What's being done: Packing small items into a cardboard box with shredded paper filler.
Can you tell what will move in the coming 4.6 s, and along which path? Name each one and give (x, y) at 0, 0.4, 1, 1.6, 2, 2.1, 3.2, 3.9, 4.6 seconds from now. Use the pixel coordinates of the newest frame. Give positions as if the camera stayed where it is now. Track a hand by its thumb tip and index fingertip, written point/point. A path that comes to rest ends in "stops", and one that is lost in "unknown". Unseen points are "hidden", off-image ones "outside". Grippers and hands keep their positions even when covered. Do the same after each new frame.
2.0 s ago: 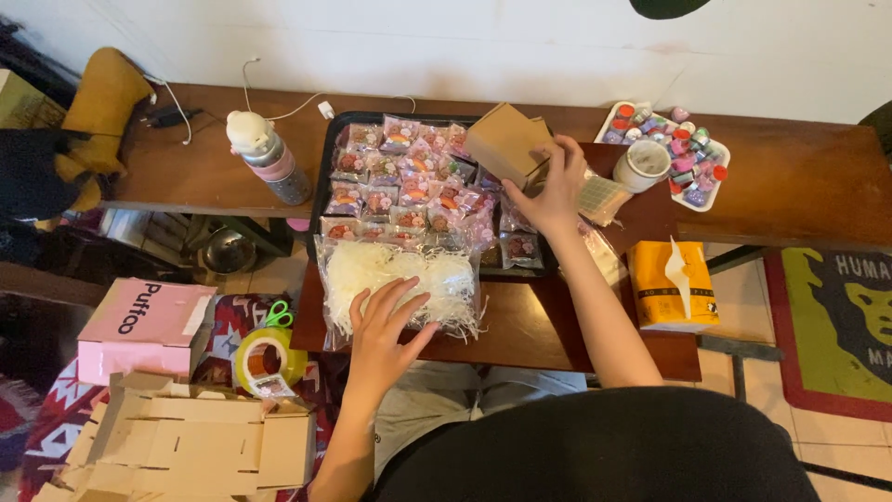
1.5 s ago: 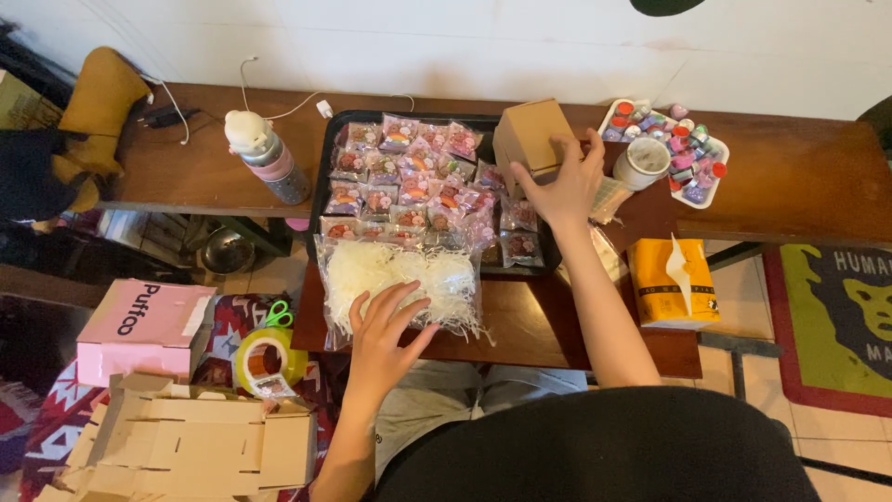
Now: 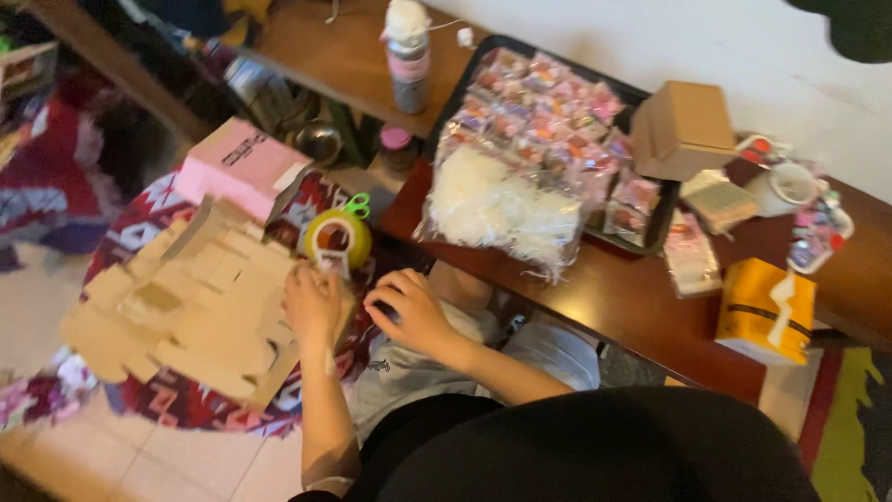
foldable die-cut cardboard mailer box: (237, 303) (229, 300) (235, 309) (231, 274) (369, 170) (442, 148) (638, 239) (628, 241) (646, 248)
left hand: (337, 273)/(314, 260) (334, 316)/(285, 314) (286, 331)/(238, 347) (240, 298)/(204, 290) (367, 235)/(308, 221) (421, 223)/(357, 197) (547, 227)/(561, 205) (538, 238)/(545, 212) (552, 252)/(558, 219)
right hand: (370, 310)/(371, 303) (339, 316)/(347, 291) (330, 316)/(330, 299) (346, 270)/(329, 272) (458, 251)/(449, 234) (504, 248)/(500, 233) (665, 335)/(687, 315) (657, 357)/(696, 303) (680, 329)/(619, 297)

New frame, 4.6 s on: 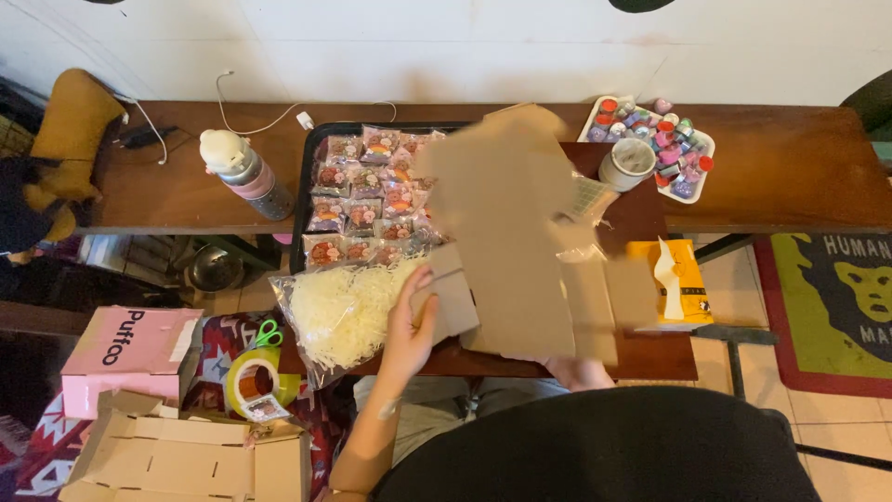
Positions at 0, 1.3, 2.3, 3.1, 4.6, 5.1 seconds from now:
foldable die-cut cardboard mailer box: (513, 258) (508, 257) (529, 284) (505, 289) (492, 268) (505, 276)
left hand: (435, 299)/(428, 265) (440, 301)/(442, 278) (476, 321)/(476, 285) (475, 334)/(486, 313) (466, 363)/(435, 298) (435, 343)/(446, 349)
right hand: (577, 319)/(524, 303) (578, 300)/(583, 275) (550, 299)/(546, 299) (580, 279)/(551, 269) (539, 316)/(598, 275) (585, 314)/(581, 291)

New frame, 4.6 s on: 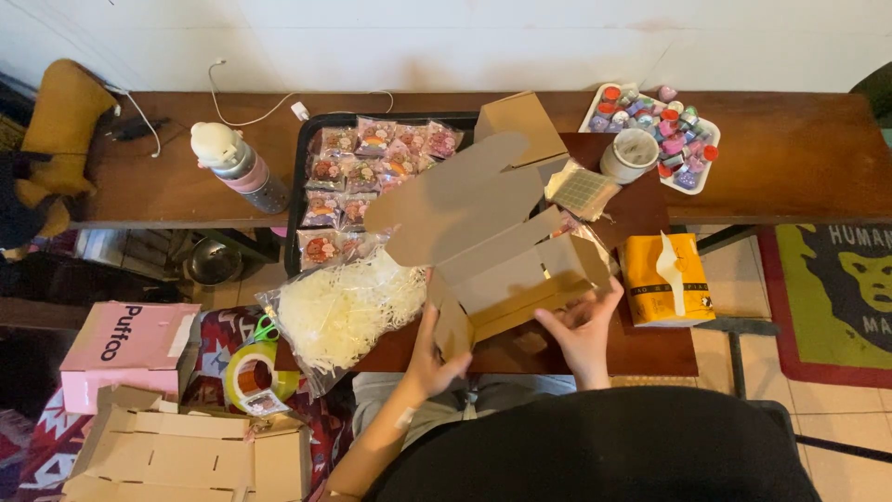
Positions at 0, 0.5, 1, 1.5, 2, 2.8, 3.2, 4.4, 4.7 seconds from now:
foldable die-cut cardboard mailer box: (495, 262) (508, 269) (514, 271) (507, 281) (508, 307) (517, 304) (511, 300) (512, 291) (517, 289)
left hand: (469, 357)/(436, 292) (438, 336)/(448, 342) (442, 340)/(446, 296) (456, 331)/(445, 271) (461, 310)/(457, 281) (463, 410)/(463, 310) (478, 374)/(475, 344) (483, 334)/(437, 283) (489, 331)/(471, 281)
right hand: (542, 311)/(603, 269) (590, 308)/(586, 284) (623, 322)/(604, 272) (574, 324)/(600, 282) (573, 329)/(566, 284) (615, 280)/(573, 265) (607, 287)/(569, 271) (574, 322)/(557, 278) (543, 327)/(549, 279)

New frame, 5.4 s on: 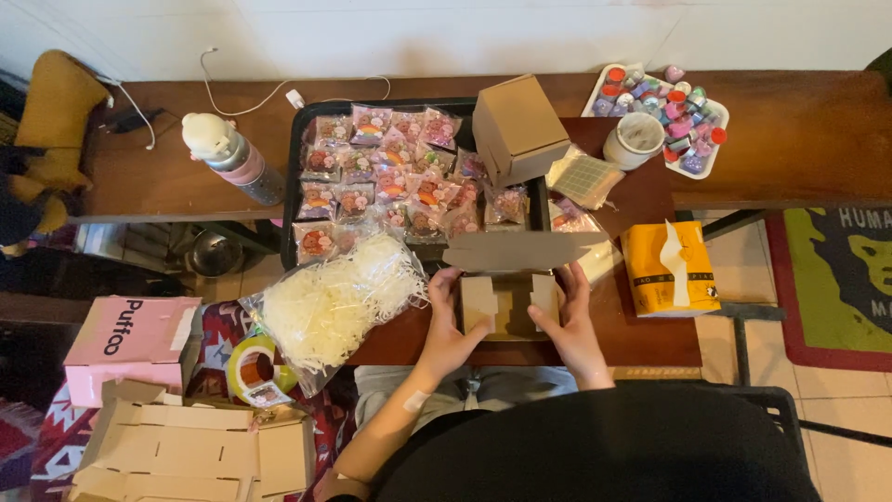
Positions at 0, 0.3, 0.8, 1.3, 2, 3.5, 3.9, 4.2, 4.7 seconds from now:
foldable die-cut cardboard mailer box: (510, 286) (516, 299) (517, 298) (520, 297) (516, 298) (550, 275) (525, 281) (526, 283) (537, 276)
left hand: (487, 322)/(455, 269) (481, 313)/(463, 261) (476, 297)/(477, 253) (489, 290)/(479, 263) (484, 296)/(472, 258) (497, 298)/(489, 248) (479, 289)/(476, 266) (477, 281)/(473, 267) (494, 294)/(480, 250)
right hand: (534, 309)/(571, 258) (534, 314)/(550, 267) (530, 301)/(548, 264) (544, 296)/(548, 268) (542, 302)/(546, 267) (574, 285)/(574, 277) (551, 299)/(548, 299) (547, 300)/(545, 297) (565, 281)/(558, 277)

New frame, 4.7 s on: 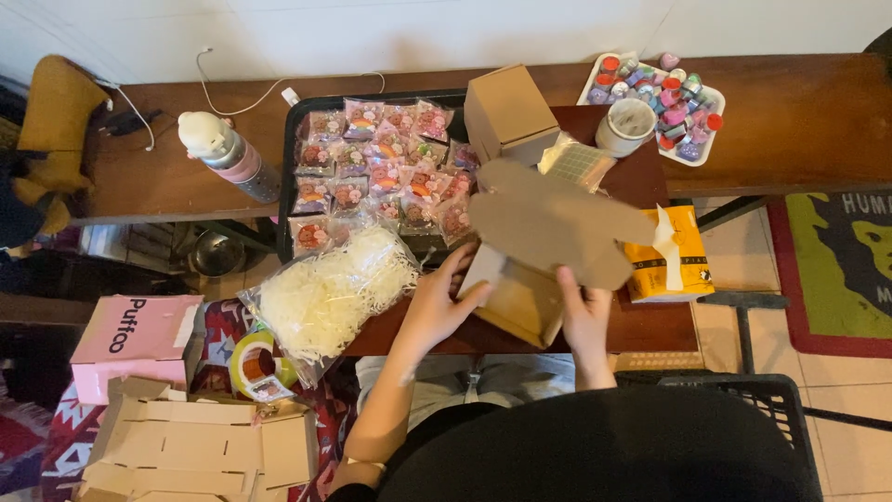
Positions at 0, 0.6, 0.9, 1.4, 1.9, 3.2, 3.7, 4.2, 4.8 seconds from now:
foldable die-cut cardboard mailer box: (531, 269) (546, 268) (544, 275) (530, 275) (509, 289) (508, 278) (503, 284) (498, 275) (504, 280)
left hand: (488, 288)/(474, 245) (494, 319)/(491, 246) (495, 323)/(503, 289) (489, 313)/(475, 298) (482, 286)/(475, 247) (468, 291)/(459, 251) (470, 300)/(460, 256) (473, 287)/(459, 254) (483, 300)/(457, 256)
right hand: (559, 274)/(553, 270) (584, 271)/(581, 248) (586, 270)/(576, 252) (569, 278)/(552, 276) (541, 291)/(539, 282) (545, 272)/(535, 279) (497, 317)/(506, 303) (495, 260)/(518, 216) (519, 257)/(544, 243)

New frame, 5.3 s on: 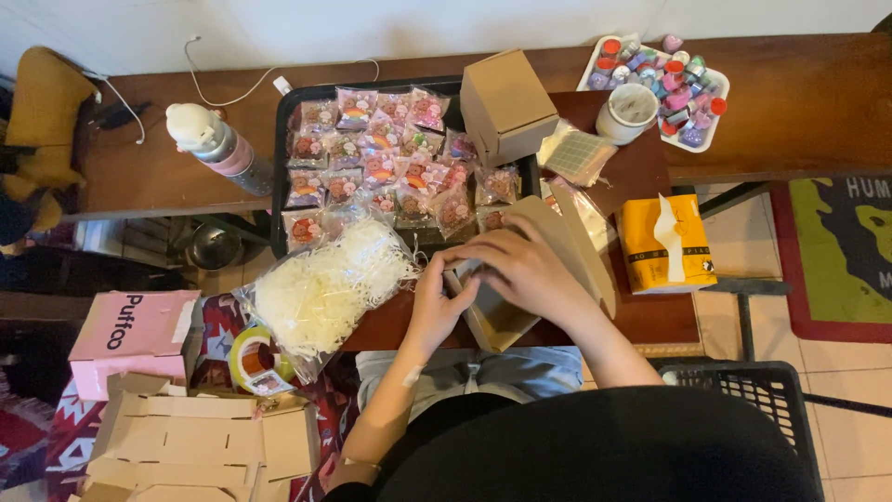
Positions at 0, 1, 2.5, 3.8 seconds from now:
foldable die-cut cardboard mailer box: (519, 286) (514, 288) (511, 287) (541, 259)
left hand: (478, 281)/(466, 254) (469, 284)/(467, 260) (464, 286)/(460, 265) (486, 292)/(471, 288)
right hand: (475, 282)/(458, 254) (479, 250)/(479, 237) (484, 258)/(471, 241) (582, 248)/(632, 226)

